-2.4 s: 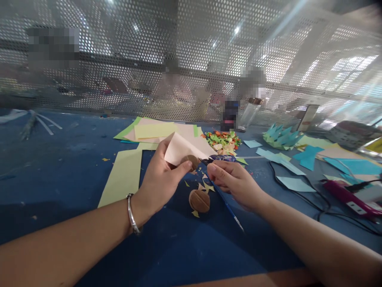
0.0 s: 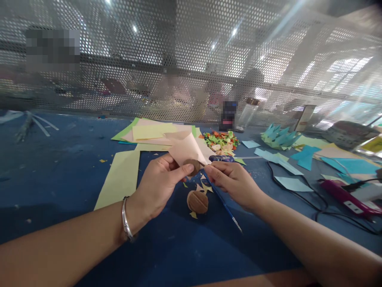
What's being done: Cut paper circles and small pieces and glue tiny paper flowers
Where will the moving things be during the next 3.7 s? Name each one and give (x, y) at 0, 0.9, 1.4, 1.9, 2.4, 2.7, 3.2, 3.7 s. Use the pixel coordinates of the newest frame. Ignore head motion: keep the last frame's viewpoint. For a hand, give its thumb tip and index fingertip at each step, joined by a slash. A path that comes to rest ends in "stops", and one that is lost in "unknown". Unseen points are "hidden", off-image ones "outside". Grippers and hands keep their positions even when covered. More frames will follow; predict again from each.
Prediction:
pale pink paper sheet: (188, 150) (190, 149) (192, 150) (196, 149) (194, 150) stops
left hand: (197, 164)/(196, 162) (199, 165)/(187, 146) (200, 165)/(187, 149) (202, 165)/(190, 152) (200, 166)/(188, 154) (201, 168)/(188, 155) (201, 167)/(193, 162) (201, 167)/(200, 169)

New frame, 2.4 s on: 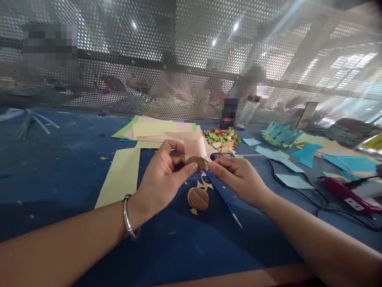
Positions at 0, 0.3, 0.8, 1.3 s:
left hand: (200, 162)/(188, 150) (202, 164)/(188, 151) (202, 163)/(193, 158) (201, 164)/(200, 165)

